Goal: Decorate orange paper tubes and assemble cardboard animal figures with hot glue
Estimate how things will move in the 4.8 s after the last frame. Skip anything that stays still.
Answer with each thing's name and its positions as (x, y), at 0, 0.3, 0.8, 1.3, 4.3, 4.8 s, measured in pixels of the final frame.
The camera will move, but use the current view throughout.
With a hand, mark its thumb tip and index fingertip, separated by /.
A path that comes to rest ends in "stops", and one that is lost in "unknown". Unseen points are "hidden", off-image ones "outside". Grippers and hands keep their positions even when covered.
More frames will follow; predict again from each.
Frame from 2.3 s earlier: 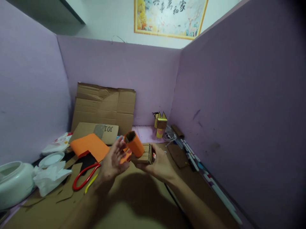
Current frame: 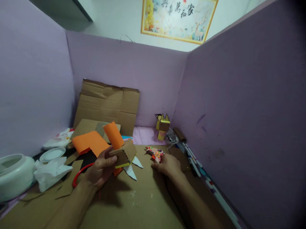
cardboard animal figure with orange tube body: (120, 149) (124, 154) (124, 163) (126, 166) hidden (141, 166)
colorful patterned hot glue gun: (155, 154) (154, 144) (160, 150) (155, 174) (154, 153) (157, 155)
left hand: (118, 158)/(122, 148) (119, 166)/(125, 156) (113, 170)/(125, 158) (115, 170)/(128, 161) unknown
right hand: (154, 163)/(162, 165) (156, 152)/(157, 152) (161, 165)/(160, 162) (163, 180)/(153, 162) (156, 156)/(159, 156) unknown

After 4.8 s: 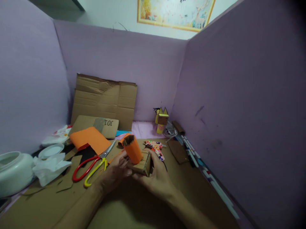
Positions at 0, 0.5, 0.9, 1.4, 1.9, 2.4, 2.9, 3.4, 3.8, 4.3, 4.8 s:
cardboard animal figure with orange tube body: (138, 159) (136, 165) (133, 170) (133, 170) (133, 171) (133, 172) (133, 173) (132, 175) (132, 176) (133, 177) (131, 173)
left hand: (133, 171)/(137, 150) (124, 164)/(120, 138) (128, 170)/(132, 151) (124, 165)/(126, 158) (123, 167)/(125, 160) (126, 167)/(126, 161) (127, 167)/(126, 163) (128, 166)/(125, 164) (131, 168)/(124, 166) (133, 169)/(124, 165) (130, 171)/(122, 143)

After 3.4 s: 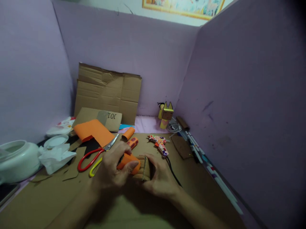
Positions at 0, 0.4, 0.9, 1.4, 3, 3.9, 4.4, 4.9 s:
cardboard animal figure with orange tube body: (138, 167) (138, 169) (138, 169) (136, 165) (132, 159) (158, 142) (150, 139) (152, 141)
left hand: (134, 159)/(131, 157) (137, 161)/(129, 158) (139, 162)/(130, 158) (136, 164)/(128, 135) (125, 144)/(130, 140) (141, 153)/(136, 150) (138, 154)/(136, 151) unknown
right hand: (140, 181)/(136, 162) (136, 184)/(135, 162) (136, 185)/(135, 162) (136, 183)/(135, 160) (144, 160)/(142, 150) (162, 139)/(164, 133) (151, 134)/(154, 129) (154, 135)/(157, 131)

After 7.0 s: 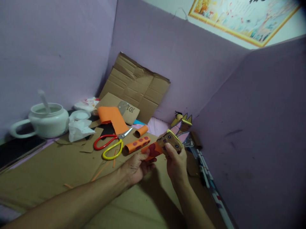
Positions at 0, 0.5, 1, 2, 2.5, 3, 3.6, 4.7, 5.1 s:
cardboard animal figure with orange tube body: (164, 146) (178, 144) (179, 144) (162, 149) (158, 150) (159, 149) (179, 144) (179, 146) (168, 157)
left hand: (150, 151)/(152, 150) (153, 152)/(154, 155) (158, 157)/(150, 149) (165, 168)/(163, 159) (162, 169)/(163, 153) unknown
right hand: (167, 144)/(169, 138) (182, 140)/(184, 137) (181, 141)/(184, 136) (163, 148)/(165, 142) (155, 151)/(163, 145) (156, 152)/(164, 144) (180, 141)/(186, 136) (185, 144)/(184, 137) (185, 153)/(171, 144)

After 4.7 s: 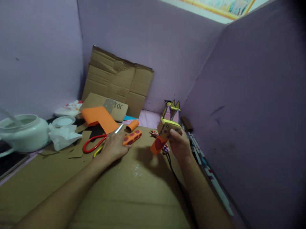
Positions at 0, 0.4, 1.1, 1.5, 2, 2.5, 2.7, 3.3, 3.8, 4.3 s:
cardboard animal figure with orange tube body: (166, 134) (155, 146) (142, 139) (146, 143) (146, 148) (146, 146) (156, 138) (146, 139) (142, 132) (143, 140)
left hand: (130, 144)/(129, 134) (139, 139)/(140, 133) (142, 140)/(138, 130) (141, 136)/(142, 129) (138, 141)/(144, 132) (139, 133)/(141, 135) (139, 135)/(137, 133) (150, 152)/(145, 137) (142, 143)/(138, 134) (136, 148)/(146, 136)
right hand: (170, 131)/(170, 123) (170, 138)/(158, 133) (153, 142)/(149, 126) (157, 134)/(147, 131) (154, 135)/(142, 133) (157, 141)/(145, 134) (165, 128)/(155, 128) (152, 140)/(138, 138) (142, 141)/(125, 152) (149, 151)/(153, 130)

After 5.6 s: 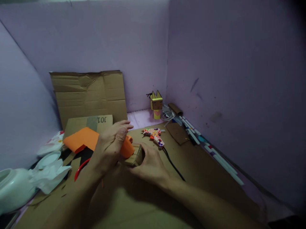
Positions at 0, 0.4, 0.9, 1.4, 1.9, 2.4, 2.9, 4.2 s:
cardboard animal figure with orange tube body: (132, 153) (132, 154) (133, 156) (134, 156) (133, 155) (133, 157) (132, 159) (131, 164)
left hand: (126, 126)/(135, 128) (126, 128)/(134, 128) (127, 130)/(135, 129) (126, 130)/(135, 129) (126, 131)/(135, 128) (126, 130)/(137, 129) (127, 131)/(137, 135) (130, 132)/(137, 138)
right hand: (124, 164)/(128, 147) (127, 166)/(129, 148) (127, 167)/(128, 148) (129, 165)/(128, 149) (128, 166)/(128, 148) (127, 170)/(127, 152) (125, 171)/(126, 153) (124, 178)/(125, 160)

